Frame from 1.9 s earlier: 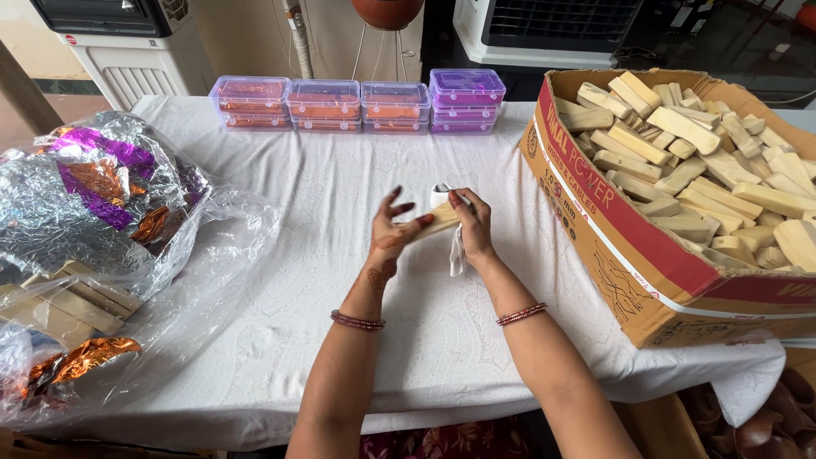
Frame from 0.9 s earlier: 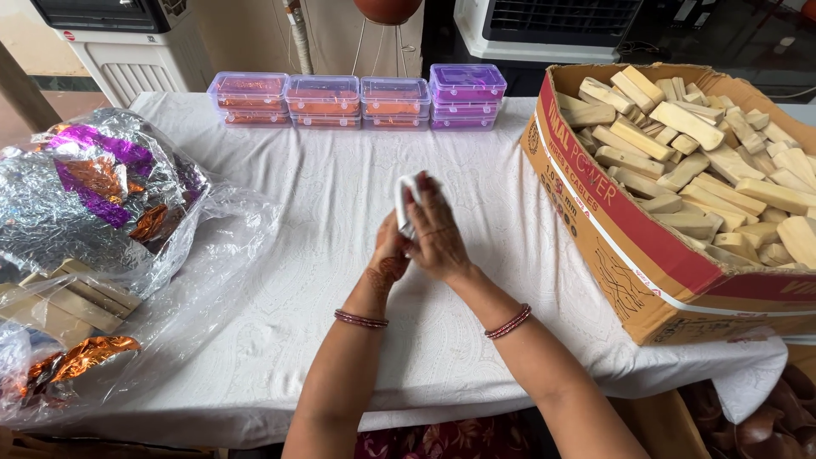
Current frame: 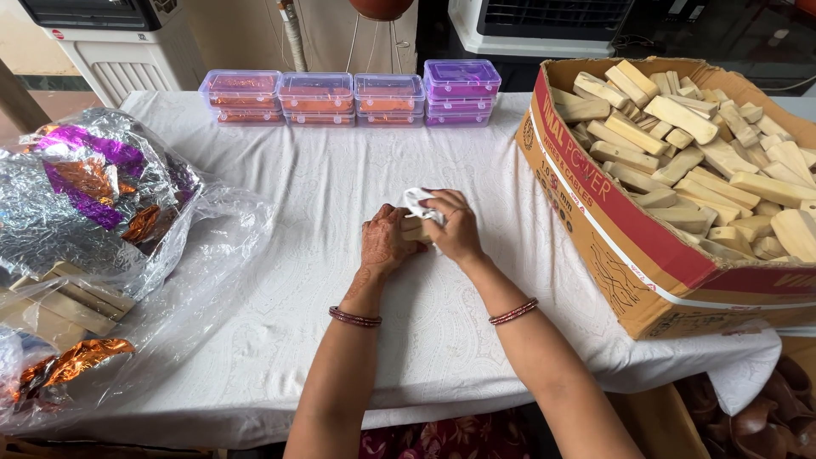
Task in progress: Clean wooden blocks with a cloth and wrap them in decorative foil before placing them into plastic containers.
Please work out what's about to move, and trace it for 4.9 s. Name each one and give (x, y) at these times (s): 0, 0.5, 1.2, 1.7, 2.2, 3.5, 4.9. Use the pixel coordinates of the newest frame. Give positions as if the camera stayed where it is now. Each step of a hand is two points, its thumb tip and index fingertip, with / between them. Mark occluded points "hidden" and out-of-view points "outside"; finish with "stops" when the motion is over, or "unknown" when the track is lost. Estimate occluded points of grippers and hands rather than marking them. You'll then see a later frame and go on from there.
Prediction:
small white cloth: (421, 204) (432, 204) (405, 208) (406, 210) hidden (454, 201) (439, 198)
left hand: (419, 241)/(405, 210) (423, 250)/(397, 200) (418, 243)/(383, 184) stops
right hand: (428, 219)/(422, 207) (436, 209)/(432, 208) (412, 218)/(410, 201) (405, 220)/(412, 209) (406, 223)/(402, 206) (448, 200)/(449, 193) (439, 204)/(439, 198)

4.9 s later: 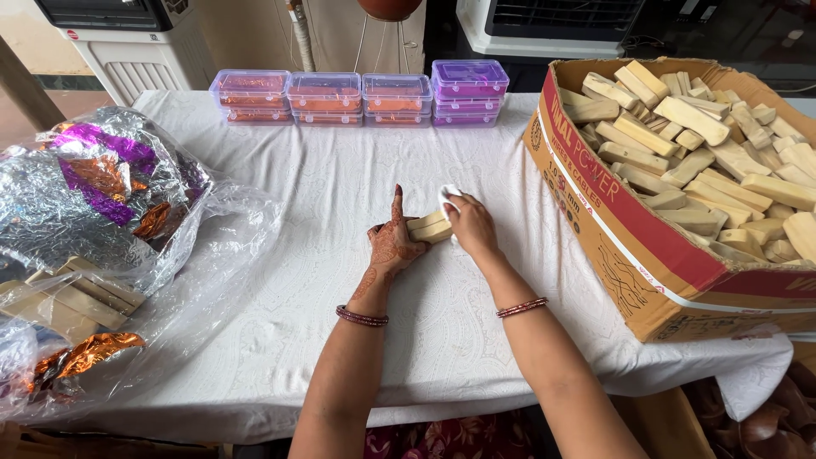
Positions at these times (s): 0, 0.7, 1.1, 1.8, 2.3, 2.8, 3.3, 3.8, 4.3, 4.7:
pair of pale wooden blocks: (430, 227) (420, 232) (433, 226) hidden hidden hidden (440, 216) (443, 207) (448, 222) (398, 212)
small white cloth: (447, 200) (429, 208) (454, 193) (411, 209) (415, 207) (419, 204) (458, 180) (480, 170) (457, 196) (401, 210)
left hand: (428, 250)/(393, 188) (430, 251)/(394, 188) (430, 252)/(396, 187) (425, 244)/(393, 188) (427, 243)/(393, 187) (432, 244)/(396, 184) (440, 232)/(431, 198) (420, 210)/(433, 200) (442, 224)/(445, 206) (387, 198)/(392, 188)
right hand: (448, 206)/(448, 200) (433, 212)/(434, 205) (450, 203)/(452, 197) (419, 225)/(420, 213) (424, 220)/(421, 206) (422, 220)/(426, 203) (455, 192)/(457, 180) (472, 189)/(474, 166) (465, 189)/(459, 190) (400, 234)/(402, 195)

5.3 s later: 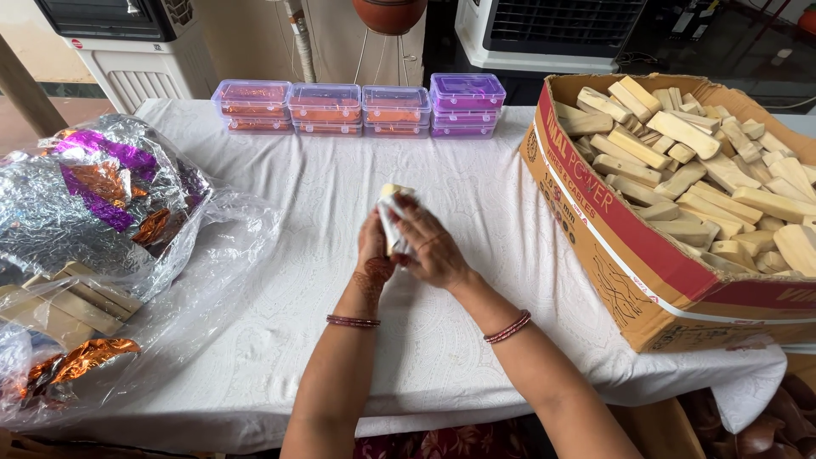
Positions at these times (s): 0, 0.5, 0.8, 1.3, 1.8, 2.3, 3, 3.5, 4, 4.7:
pair of pale wooden blocks: (389, 214) (362, 208) (427, 234) (388, 199) (380, 204) (372, 209) (399, 198) (395, 220) (408, 226) (423, 233)
small white cloth: (395, 223) (380, 245) (440, 184) (392, 225) (419, 213) (393, 221) (400, 225) (433, 268) (409, 228) (446, 214)
left hand: (371, 207)/(388, 201) (346, 205)/(368, 194) (412, 217)/(426, 212) (366, 214)/(385, 205) (431, 248)/(422, 222) (358, 197)/(372, 189) (373, 210)/(396, 199) (388, 204)/(363, 182) (418, 247)/(397, 197) (417, 254)/(392, 197)
right hand: (394, 257)/(392, 209) (387, 281)/(375, 238) (423, 233)/(438, 178) (398, 259)/(391, 221) (429, 219)/(428, 210) (407, 237)/(396, 223) (391, 255)/(383, 218) (408, 241)/(410, 214) (408, 240)/(411, 227) (440, 216)/(447, 211)

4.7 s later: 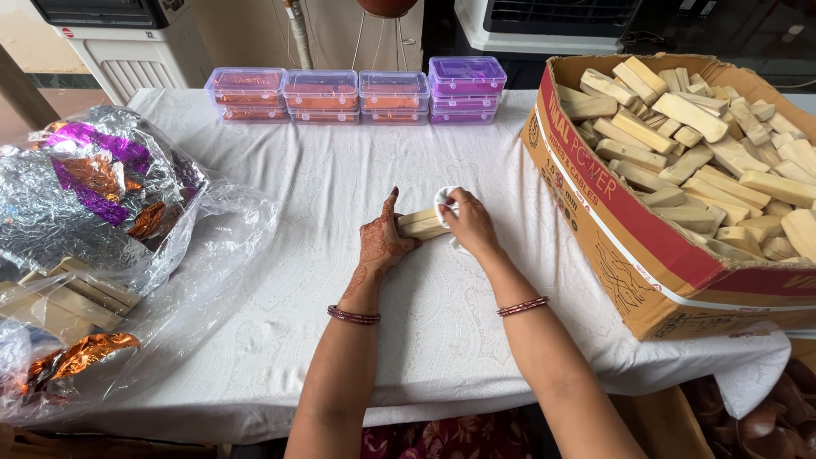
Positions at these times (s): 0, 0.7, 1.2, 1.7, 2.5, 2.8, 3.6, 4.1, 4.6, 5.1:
pair of pale wooden blocks: (423, 224) (424, 224) (423, 224) (424, 214) (425, 198) (424, 195) (432, 208) (438, 211) (441, 224) (383, 205)
small white cloth: (446, 204) (440, 195) (444, 200) (414, 210) (458, 174) (416, 203) (463, 185) (470, 207) (458, 239) (418, 220)
left hand: (418, 245)/(391, 187) (422, 248)/(390, 184) (420, 246)/(391, 184) (416, 233)/(399, 175) (406, 202)/(419, 191) (401, 199)/(416, 189) (418, 209)/(428, 193) (421, 213)/(429, 200) (435, 224)/(437, 209) (363, 197)/(366, 188)
right hand: (441, 206)/(448, 202) (439, 204)/(440, 197) (433, 208)/(438, 199) (420, 225)/(415, 207) (438, 205)/(456, 161) (408, 228)/(408, 188) (455, 197)/(455, 171) (476, 184)/(476, 171) (465, 189)/(457, 190) (409, 225)/(413, 207)

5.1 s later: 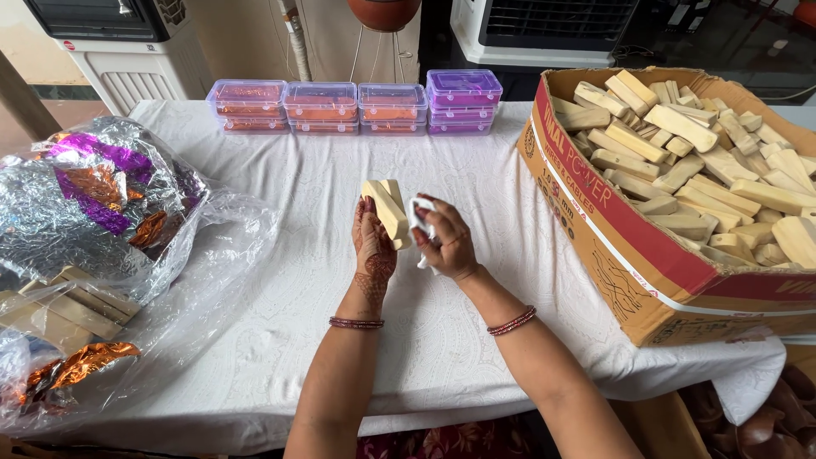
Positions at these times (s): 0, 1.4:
pair of pale wooden blocks: (386, 212) (421, 223)
small white cloth: (422, 226) (440, 240)
left hand: (367, 204)/(369, 195) (422, 215)/(417, 199)
right hand: (413, 231)/(416, 213) (447, 200)/(435, 196)

